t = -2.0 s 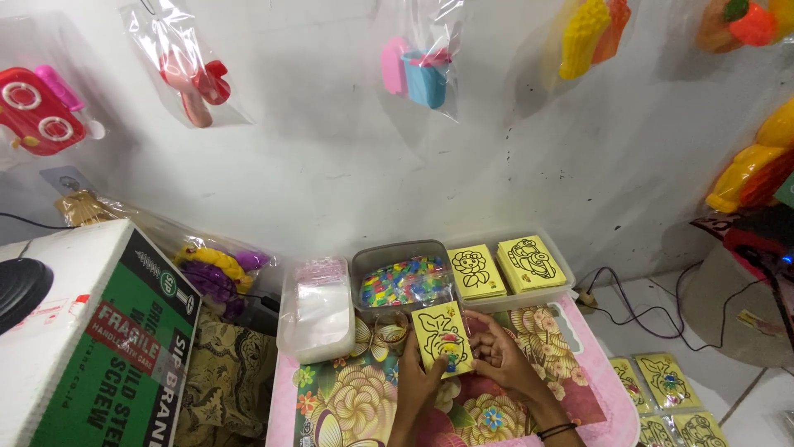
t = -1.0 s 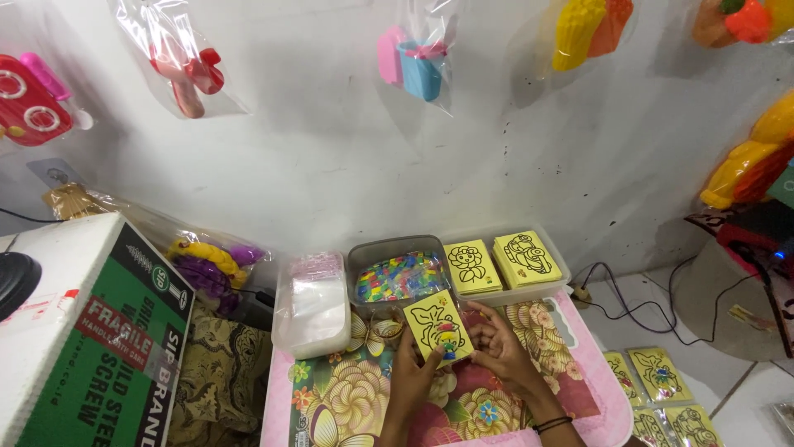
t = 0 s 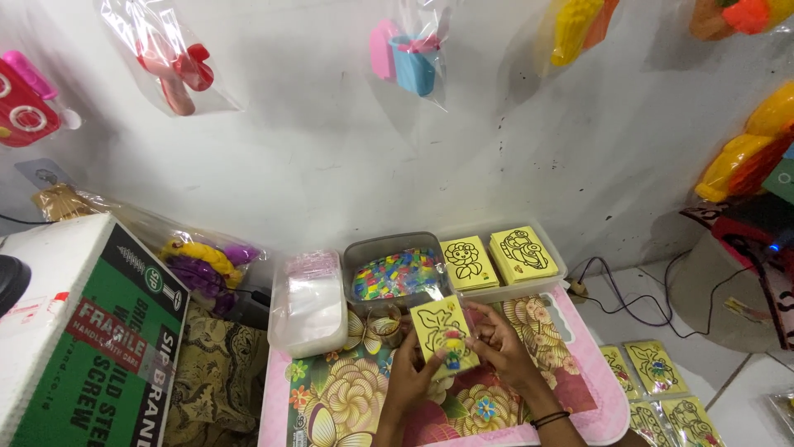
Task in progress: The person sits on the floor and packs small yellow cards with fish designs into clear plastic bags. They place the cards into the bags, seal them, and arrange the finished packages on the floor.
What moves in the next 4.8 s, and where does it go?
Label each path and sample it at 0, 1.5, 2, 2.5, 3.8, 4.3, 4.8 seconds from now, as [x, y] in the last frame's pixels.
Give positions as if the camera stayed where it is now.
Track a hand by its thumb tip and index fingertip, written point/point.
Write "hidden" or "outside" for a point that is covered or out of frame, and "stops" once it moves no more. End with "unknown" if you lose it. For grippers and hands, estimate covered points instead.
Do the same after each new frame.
yellow fish card in a clear bag: [444, 337] [453, 369] [452, 365] [454, 365] [454, 361] stops
left hand: [443, 355]/[436, 330] [433, 347]/[441, 362] [431, 345]/[439, 358] [434, 345]/[439, 362] [430, 343]/[430, 347] [423, 336]/[423, 352] [444, 356]/[443, 351]
right hand: [466, 344]/[466, 303] [477, 330]/[468, 325] [469, 347]/[468, 303] [469, 341]/[462, 327] [471, 333]/[467, 322] [468, 337]/[473, 306] [466, 339]/[467, 311]

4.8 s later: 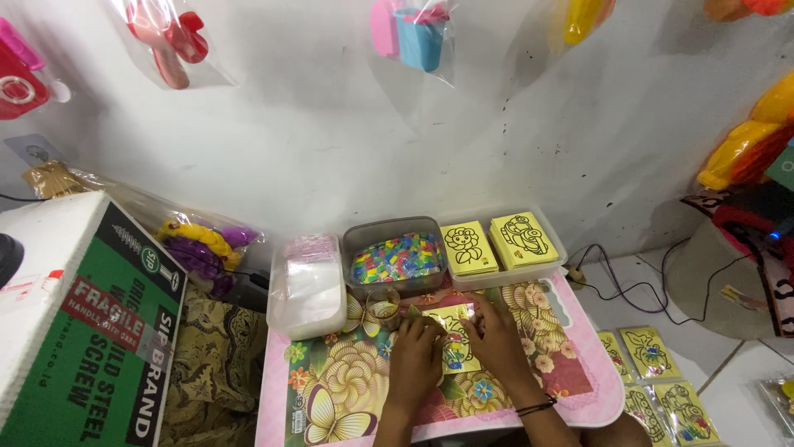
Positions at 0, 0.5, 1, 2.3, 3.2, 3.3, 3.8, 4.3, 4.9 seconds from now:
yellow fish card in a clear bag: [455, 339] [455, 354] [456, 353] [468, 344] [462, 347] [461, 347] [470, 350] [462, 339] [550, 319]
left hand: [443, 340]/[442, 334] [448, 343]/[445, 311] [448, 343]/[440, 316] [447, 340]/[439, 307] [433, 334]/[424, 296] [432, 334]/[424, 296] [433, 334]/[426, 298] [440, 334]/[441, 334] [432, 337]/[434, 344]
right hand: [465, 323]/[467, 296] [455, 333]/[449, 302] [453, 336]/[450, 307] [484, 319]/[496, 281] [491, 319]/[496, 285] [493, 315]/[494, 286] [480, 320]/[479, 295] [477, 323]/[477, 297] [577, 317]/[574, 306]

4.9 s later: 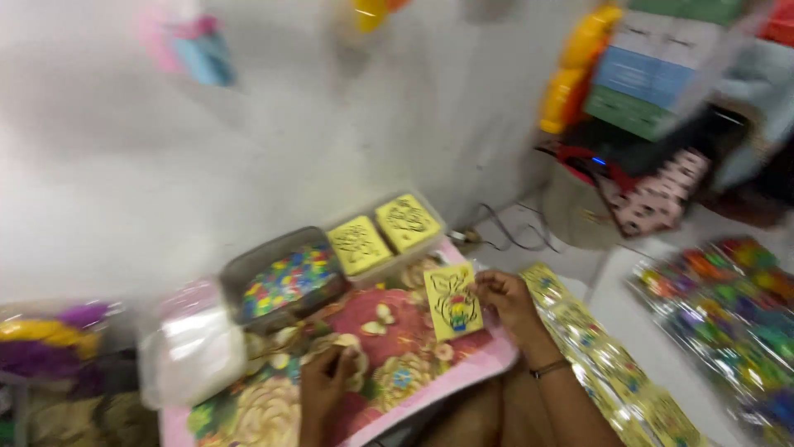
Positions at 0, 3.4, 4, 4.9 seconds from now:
left hand: [350, 353]/[354, 359] [361, 387]/[356, 388] [357, 391]/[358, 399] [217, 372]/[209, 354]
right hand: [476, 292]/[472, 282] [473, 294]/[462, 283] [356, 368]/[360, 368] [390, 339]/[418, 352]

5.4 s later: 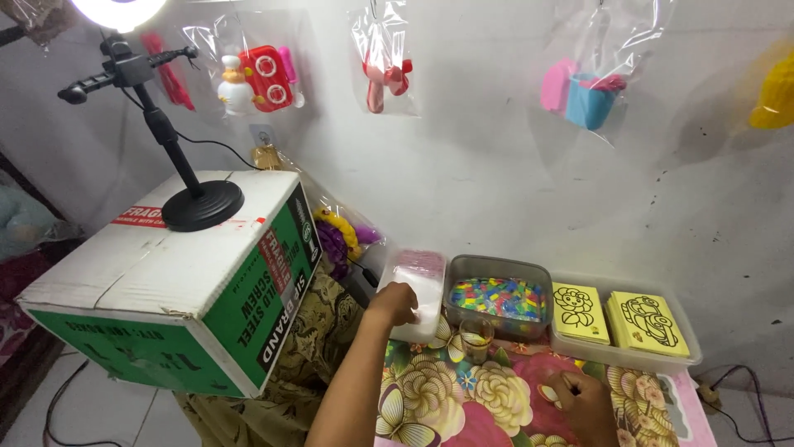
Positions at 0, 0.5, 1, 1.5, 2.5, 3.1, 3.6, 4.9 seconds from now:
empty clear plastic bag: hidden [417, 289] [444, 266] [538, 377] [556, 367] [557, 366] [551, 372] [546, 371]
left hand: [411, 324]/[412, 310] [406, 309]/[412, 312] [458, 283]/[459, 278] [525, 387]/[526, 389] [523, 391]/[506, 340] [521, 370]/[518, 368] [521, 376]/[520, 375] [520, 379]/[520, 355]
right hand: [554, 379]/[569, 405] [551, 379]/[564, 403] [560, 374]/[561, 399] [603, 379]/[550, 370] [600, 365]/[630, 346] [600, 364]/[617, 352] [597, 371]/[591, 365] [592, 382]/[591, 385]

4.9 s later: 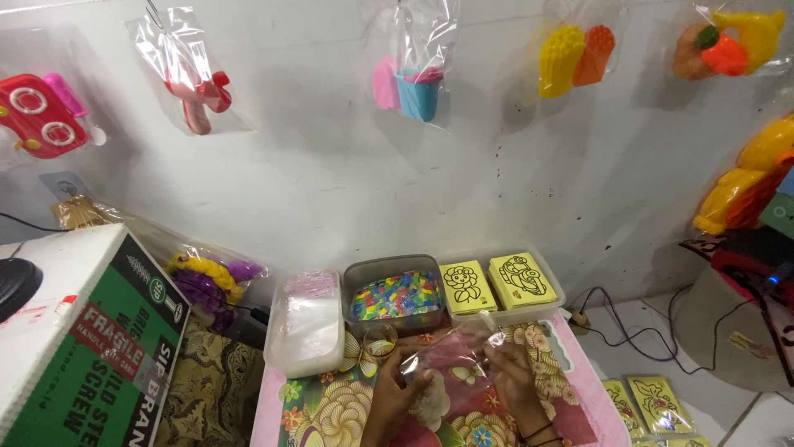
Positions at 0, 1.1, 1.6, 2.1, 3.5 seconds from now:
empty clear plastic bag: [452, 358] [455, 370] [458, 370] [455, 366] [438, 375]
left hand: [430, 376]/[426, 352] [434, 373]/[441, 381] [434, 372]/[443, 384] [429, 368]/[439, 381] [424, 369]/[436, 385]
right hand: [491, 351]/[491, 355] [496, 347]/[476, 331] [502, 342]/[469, 345] [524, 337]/[495, 330] [520, 292]/[510, 259]

